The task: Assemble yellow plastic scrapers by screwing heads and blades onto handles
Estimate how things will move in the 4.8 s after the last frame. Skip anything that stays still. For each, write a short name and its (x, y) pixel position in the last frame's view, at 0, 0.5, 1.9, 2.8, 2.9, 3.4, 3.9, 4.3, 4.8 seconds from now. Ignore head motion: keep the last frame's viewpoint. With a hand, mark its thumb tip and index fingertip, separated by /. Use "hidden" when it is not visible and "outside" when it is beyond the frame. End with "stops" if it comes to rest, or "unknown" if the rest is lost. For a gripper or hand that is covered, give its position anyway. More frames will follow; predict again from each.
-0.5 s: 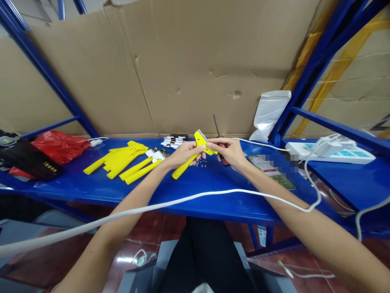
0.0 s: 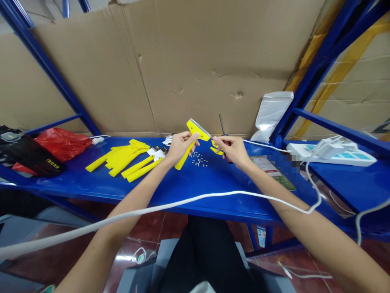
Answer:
yellow plastic scraper: (190, 144) (188, 142) (194, 154) (194, 158) (194, 159) (193, 160) (194, 158) (188, 149) (190, 150)
red and black screwdriver: (225, 139) (213, 150) (222, 136) (221, 144) (221, 144) (219, 145) (220, 144) (213, 148) (213, 150)
left hand: (202, 133)/(198, 143) (194, 129)/(193, 135) (206, 142)/(203, 147) (207, 147)/(205, 152) (207, 147)/(205, 152) (209, 148)/(206, 152) (208, 147)/(205, 151) (196, 133)/(193, 139) (200, 135)/(197, 142)
right hand: (212, 138)/(210, 143) (208, 161)/(205, 161) (210, 145)/(210, 147) (204, 149)/(210, 150) (205, 149)/(210, 149) (203, 151)/(210, 149) (204, 150)/(211, 149) (205, 160)/(208, 159) (208, 163)/(208, 164)

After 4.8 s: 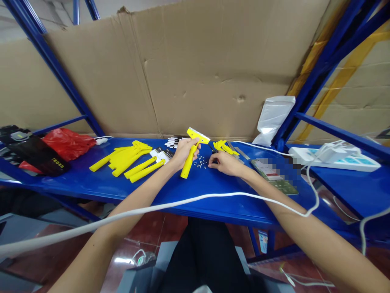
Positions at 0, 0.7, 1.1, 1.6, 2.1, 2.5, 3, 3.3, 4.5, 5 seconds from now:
yellow plastic scraper: (192, 152) (198, 164) (197, 168) (197, 169) (199, 163) (207, 152) (209, 150) (196, 148) (187, 143) (185, 142)
red and black screwdriver: (215, 152) (232, 132) (219, 142) (220, 145) (221, 145) (229, 141) (230, 141) (234, 139) (214, 151) (211, 153)
left hand: (202, 138)/(199, 144) (213, 155)/(209, 159) (217, 161)/(210, 166) (219, 161)/(210, 166) (216, 154)/(210, 160) (208, 156)/(217, 146) (202, 158)/(219, 153) (204, 143)/(204, 134) (193, 134)/(192, 127) (190, 132)/(188, 128)
right hand: (209, 165)/(209, 166) (219, 141)/(217, 142) (210, 152)/(210, 154) (208, 150)/(211, 153) (207, 148)/(213, 156) (213, 141)/(218, 149) (213, 141)/(218, 149) (225, 131)/(221, 139) (206, 163)/(205, 160) (208, 164)/(206, 164)

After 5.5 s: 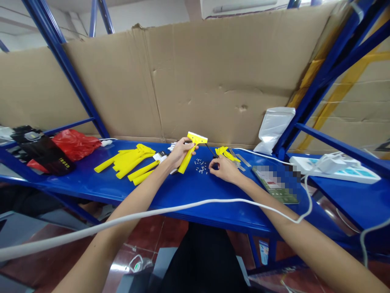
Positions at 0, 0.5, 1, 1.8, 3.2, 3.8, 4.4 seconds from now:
yellow plastic scraper: (190, 151) (191, 156) (196, 164) (196, 165) (195, 153) stops
red and black screwdriver: (215, 160) (223, 150) (223, 148) (224, 149) (212, 158) (223, 148) (222, 154)
left hand: (196, 145)/(192, 140) (197, 150)/(195, 145) (205, 158)/(202, 152) (206, 158)/(204, 154) (199, 147)/(196, 138) (200, 147)/(195, 140) (201, 148)/(195, 143)
right hand: (211, 169)/(209, 169) (215, 159)/(214, 159) (215, 157)/(214, 157) (214, 157)/(214, 159) (208, 166)/(205, 166) (215, 157)/(214, 156) (216, 162)/(215, 161)

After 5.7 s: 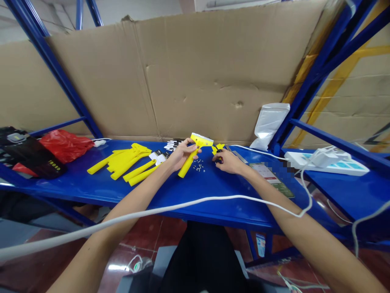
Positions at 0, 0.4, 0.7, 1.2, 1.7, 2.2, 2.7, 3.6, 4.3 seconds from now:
yellow plastic scraper: (193, 155) (193, 156) (193, 156) (192, 156) (193, 156) (192, 156) (193, 156) (194, 162) (197, 167)
red and black screwdriver: (219, 152) (223, 147) (219, 152) (223, 149) (222, 148) (223, 150) (221, 152) (232, 135) (220, 140)
left hand: (199, 148)/(194, 143) (200, 149)/(194, 144) (200, 150)/(194, 144) (200, 149)/(194, 143) (200, 149)/(194, 144) (200, 149)/(194, 143) (200, 150)/(194, 144) (201, 156)/(198, 150) (209, 160)/(206, 154)
right hand: (216, 163)/(212, 161) (217, 157)/(216, 158) (216, 159)/(214, 160) (223, 161)/(218, 160) (221, 158)/(215, 158) (222, 162)/(218, 162) (218, 165)/(216, 166) (221, 149)/(221, 147) (212, 154)/(212, 152)

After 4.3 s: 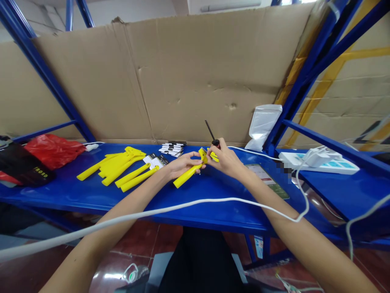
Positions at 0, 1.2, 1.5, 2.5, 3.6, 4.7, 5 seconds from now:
yellow plastic scraper: (192, 170) (193, 172) (193, 173) (192, 174) (193, 173) (187, 155) (186, 154)
red and black screwdriver: (215, 142) (214, 145) (214, 145) (218, 147) (216, 147) (214, 139) (221, 134)
left hand: (204, 163)/(201, 157) (206, 165)/(202, 159) (206, 165)/(203, 160) (205, 165)/(204, 160) (205, 165)/(203, 160) (192, 148)/(186, 143) (191, 147)/(184, 142)
right hand: (207, 157)/(207, 154) (206, 158)/(206, 157) (206, 157)/(206, 157) (203, 157)/(208, 156) (204, 157)/(206, 159) (210, 151)/(218, 133) (217, 143)/(223, 134)

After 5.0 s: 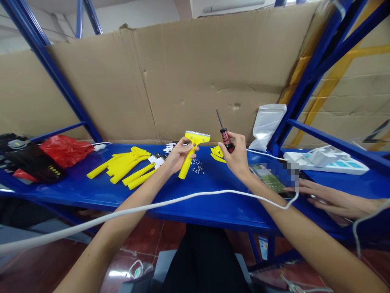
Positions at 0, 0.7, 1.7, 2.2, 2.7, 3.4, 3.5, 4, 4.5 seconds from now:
red and black screwdriver: (224, 133) (209, 124) (225, 134) (220, 137) stops
right hand: (220, 143)/(226, 134) (209, 131)/(221, 119) (223, 132)/(240, 114) (216, 135)/(231, 120) (214, 139)/(228, 118) (212, 139)/(227, 119) (211, 140)/(225, 121) (212, 138)/(225, 123) (213, 138)/(228, 120)

